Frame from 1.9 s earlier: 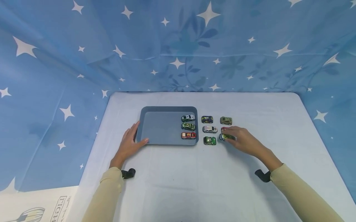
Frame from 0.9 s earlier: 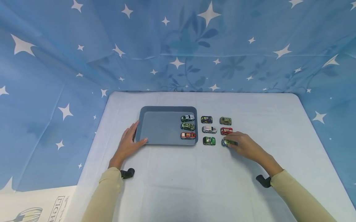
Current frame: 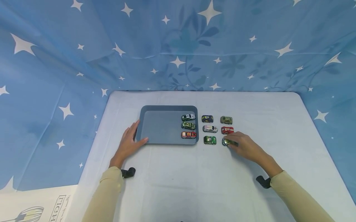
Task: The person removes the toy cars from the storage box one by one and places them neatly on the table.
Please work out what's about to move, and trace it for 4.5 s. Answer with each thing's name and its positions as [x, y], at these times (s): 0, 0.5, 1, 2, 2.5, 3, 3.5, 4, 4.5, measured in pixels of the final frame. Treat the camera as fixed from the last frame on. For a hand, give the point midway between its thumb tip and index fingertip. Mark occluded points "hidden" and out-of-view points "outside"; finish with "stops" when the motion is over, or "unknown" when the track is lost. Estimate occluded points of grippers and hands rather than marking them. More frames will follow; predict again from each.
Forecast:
right hand: [230, 143] [229, 138] [224, 130] [201, 118] [193, 113] [189, 108] [186, 111] [188, 116] [188, 120]

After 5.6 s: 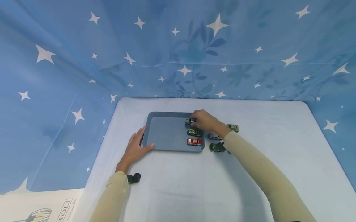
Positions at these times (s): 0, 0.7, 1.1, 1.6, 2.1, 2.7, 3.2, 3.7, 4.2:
white and dark green toy car: [192, 121] [204, 116] [217, 117] [231, 119] [244, 123] [254, 128] stops
right hand: [193, 123] [204, 118] [216, 119] [231, 121] [243, 125] [254, 130] [256, 133] stops

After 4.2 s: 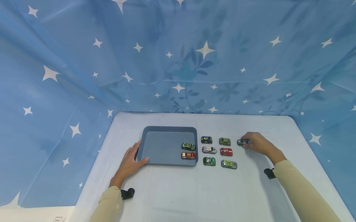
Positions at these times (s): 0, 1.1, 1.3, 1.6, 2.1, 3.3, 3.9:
right hand: [246, 144] [242, 141] [241, 138] [236, 134] [218, 130] [190, 139] [189, 145]

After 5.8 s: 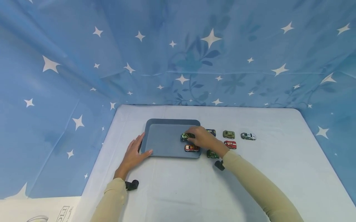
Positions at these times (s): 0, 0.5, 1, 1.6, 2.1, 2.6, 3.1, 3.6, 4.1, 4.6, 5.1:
green and black patterned toy car: [188, 136] [193, 133] [203, 130] [221, 131] [237, 134] [246, 139] [252, 143] [254, 145] stops
right hand: [189, 138] [193, 135] [203, 131] [221, 132] [235, 135] [248, 140] [254, 144] [257, 146] stops

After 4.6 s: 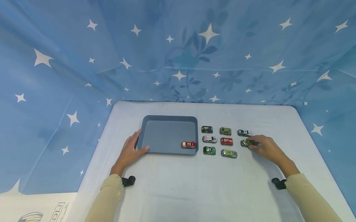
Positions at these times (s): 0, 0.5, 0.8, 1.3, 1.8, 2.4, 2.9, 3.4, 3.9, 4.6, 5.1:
right hand: [252, 144] [251, 144] [252, 139] [246, 135] [235, 131] [221, 126] [208, 126] [198, 129] [189, 136] [188, 146] [188, 146]

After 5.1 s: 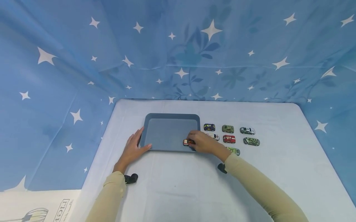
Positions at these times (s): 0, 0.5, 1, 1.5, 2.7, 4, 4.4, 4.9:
red-orange and cream toy car: [190, 142] [190, 142] [188, 140] [188, 137] [199, 134] [225, 138] [237, 142] [251, 146]
right hand: [190, 144] [190, 144] [188, 142] [188, 139] [199, 135] [225, 141] [238, 145] [252, 149]

